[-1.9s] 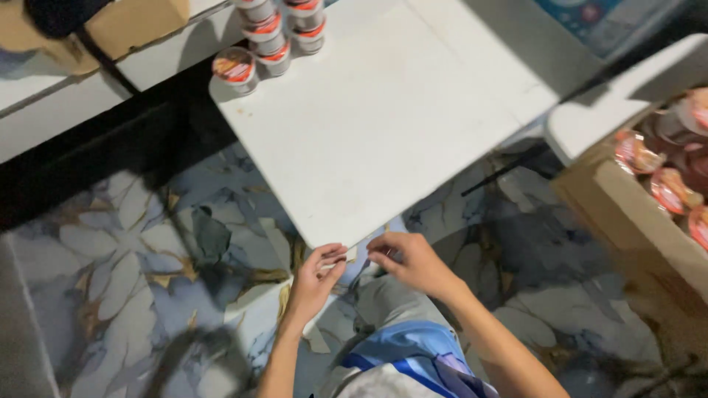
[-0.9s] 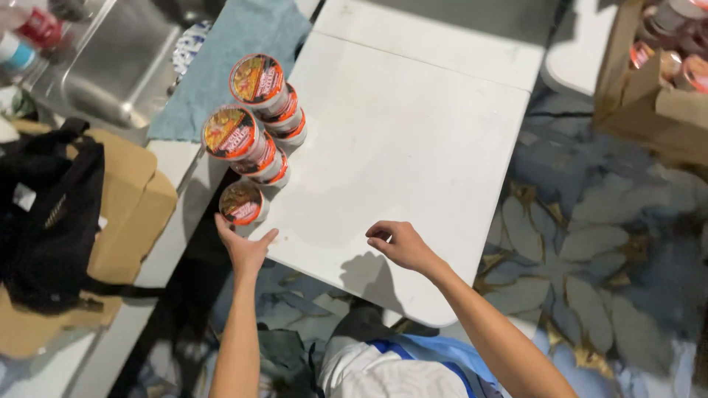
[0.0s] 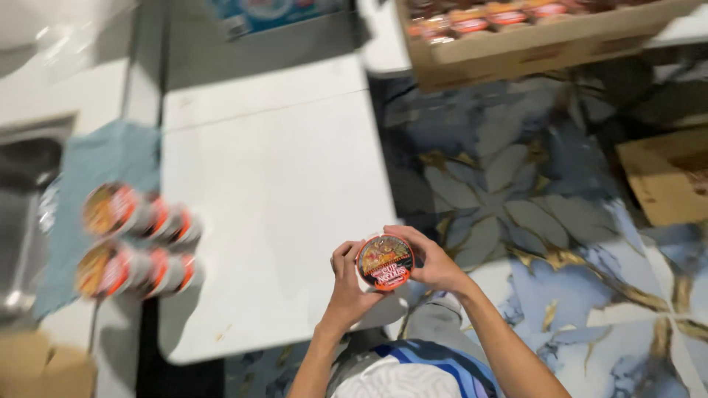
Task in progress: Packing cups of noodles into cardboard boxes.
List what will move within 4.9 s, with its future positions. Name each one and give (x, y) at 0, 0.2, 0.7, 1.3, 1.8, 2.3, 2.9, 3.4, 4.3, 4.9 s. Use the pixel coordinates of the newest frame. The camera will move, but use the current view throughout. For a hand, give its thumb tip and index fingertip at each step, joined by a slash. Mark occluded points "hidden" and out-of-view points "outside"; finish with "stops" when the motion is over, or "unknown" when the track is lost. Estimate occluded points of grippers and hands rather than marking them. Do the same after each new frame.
orange-rimmed noodle cup: (385, 262) (435, 245) (570, 201) (619, 98) outside outside stops
left hand: (393, 293)/(362, 241) (449, 272)/(423, 219) (575, 220)/(564, 169) (620, 115)/(617, 65) outside outside outside (521, 102)/(503, 89) (409, 299)/(389, 290) (233, 311)/(214, 304)
right hand: (398, 276)/(387, 234) (453, 254)/(442, 216) (589, 208)/(587, 170) (645, 115)/(653, 81) outside outside outside (519, 78)/(507, 80) (376, 258)/(366, 259) (260, 252)/(252, 250)

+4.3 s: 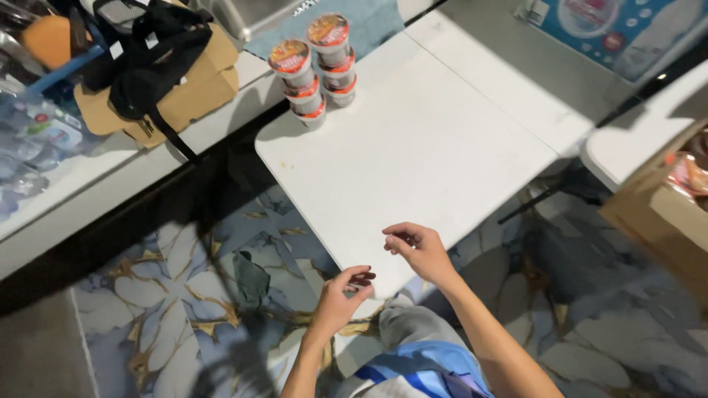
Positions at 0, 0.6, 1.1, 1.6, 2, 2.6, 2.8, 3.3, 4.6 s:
orange-rimmed noodle cup: (291, 61) (291, 61) (295, 65) (309, 109) (364, 159) (557, 296) (621, 333) outside outside
left hand: (370, 289)/(369, 268) (293, 157)/(292, 142) (298, 104)/(266, 59) (308, 131)/(295, 80) (357, 183)/(368, 132) (541, 331)/(571, 257) (603, 365)/(643, 298) outside outside
right hand: (388, 240)/(383, 233) (343, 149)/(343, 144) (302, 102)/(319, 75) (296, 122)/(328, 88) (352, 170)/(388, 139) (552, 331)/(612, 293) (605, 371)/(695, 354) outside outside

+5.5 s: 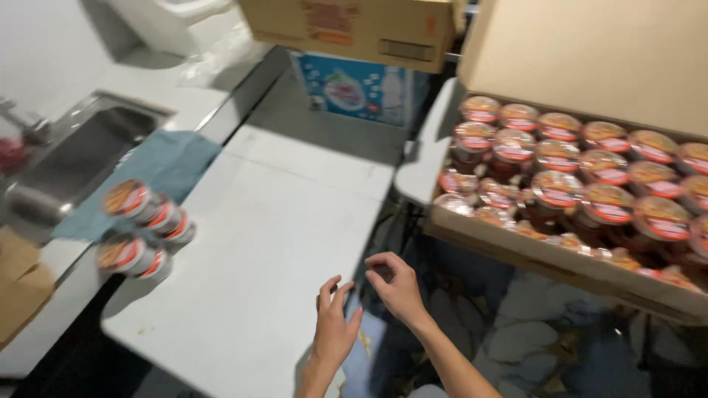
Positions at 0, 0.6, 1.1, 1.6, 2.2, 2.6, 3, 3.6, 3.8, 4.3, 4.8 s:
orange-rimmed noodle cup: (131, 201) (131, 201) (131, 201) (131, 202) (219, 277) (330, 338) outside (493, 300) (497, 230) (505, 191) (512, 183)
left hand: (360, 309)/(351, 283) (217, 364)/(209, 342) (145, 293)/(125, 276) (138, 220)/(99, 195) (183, 301)/(211, 247) (296, 367)/(338, 308) outside/(467, 383) (478, 330)/(502, 258) (488, 252)/(499, 191) (503, 204)/(504, 161) (509, 202)/(507, 156)
right hand: (370, 271)/(370, 262) (223, 329)/(222, 320) (183, 273)/(185, 262) (148, 246)/(156, 225) (196, 307)/(235, 249) (308, 373)/(355, 314) outside/(482, 397) (481, 326)/(524, 285) (492, 251)/(523, 214) (502, 209)/(532, 190) (504, 214)/(526, 185)

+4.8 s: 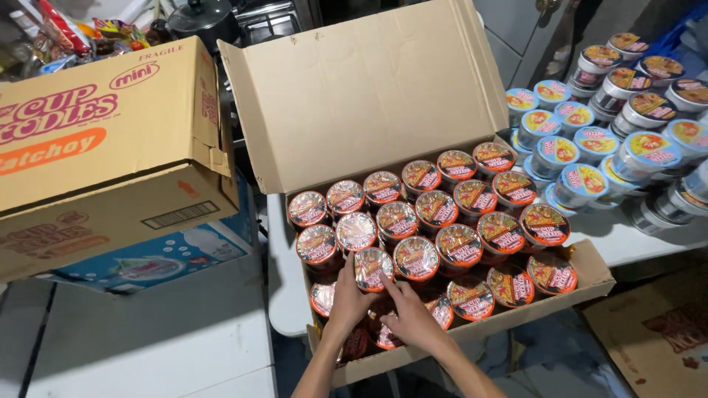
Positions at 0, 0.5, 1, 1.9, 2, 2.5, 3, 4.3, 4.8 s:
left hand: (380, 295)/(350, 250) (377, 303)/(338, 262) outside outside outside outside outside outside outside
right hand: (382, 320)/(382, 275) (389, 323)/(387, 294) outside outside outside outside outside outside outside

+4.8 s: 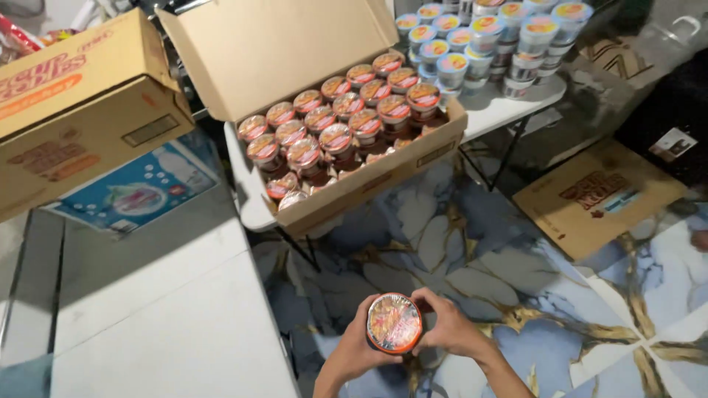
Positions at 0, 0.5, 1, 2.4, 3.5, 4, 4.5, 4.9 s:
orange-rimmed noodle cup: (394, 323) (358, 268) (276, 178) stops
left hand: (401, 362)/(380, 294) (362, 297)/(345, 243) (276, 186)/(248, 156) (332, 362)/(323, 344) outside outside outside outside
right hand: (414, 353)/(410, 302) (382, 272)/(372, 252) (297, 181)/(294, 165) (345, 333)/(333, 310) outside outside outside outside

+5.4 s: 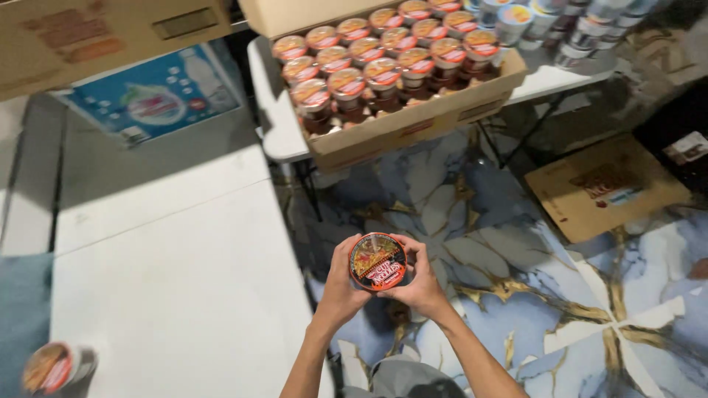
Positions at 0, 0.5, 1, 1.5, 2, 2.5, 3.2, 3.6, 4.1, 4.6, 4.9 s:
orange-rimmed noodle cup: (377, 262) (463, 208) (481, 105) (499, 50) (499, 65) (494, 72) (503, 62) stops
left hand: (383, 286)/(360, 236) (467, 229)/(449, 177) (484, 115)/(466, 80) (498, 57)/(489, 26) (506, 59)/(489, 48) (508, 62)/(487, 53) (508, 60)/(498, 46) (477, 133)/(470, 120) (412, 279)/(404, 269) (396, 396)/(386, 387) outside
right hand: (377, 295)/(398, 245) (457, 237)/(485, 199) (479, 124)/(509, 92) (504, 63)/(524, 27) (516, 56)/(515, 44) (513, 60)/(515, 43) (522, 47)/(526, 32) (502, 91)/(503, 78) (428, 250)/(422, 241) (409, 361)/(402, 348) outside/(375, 385)

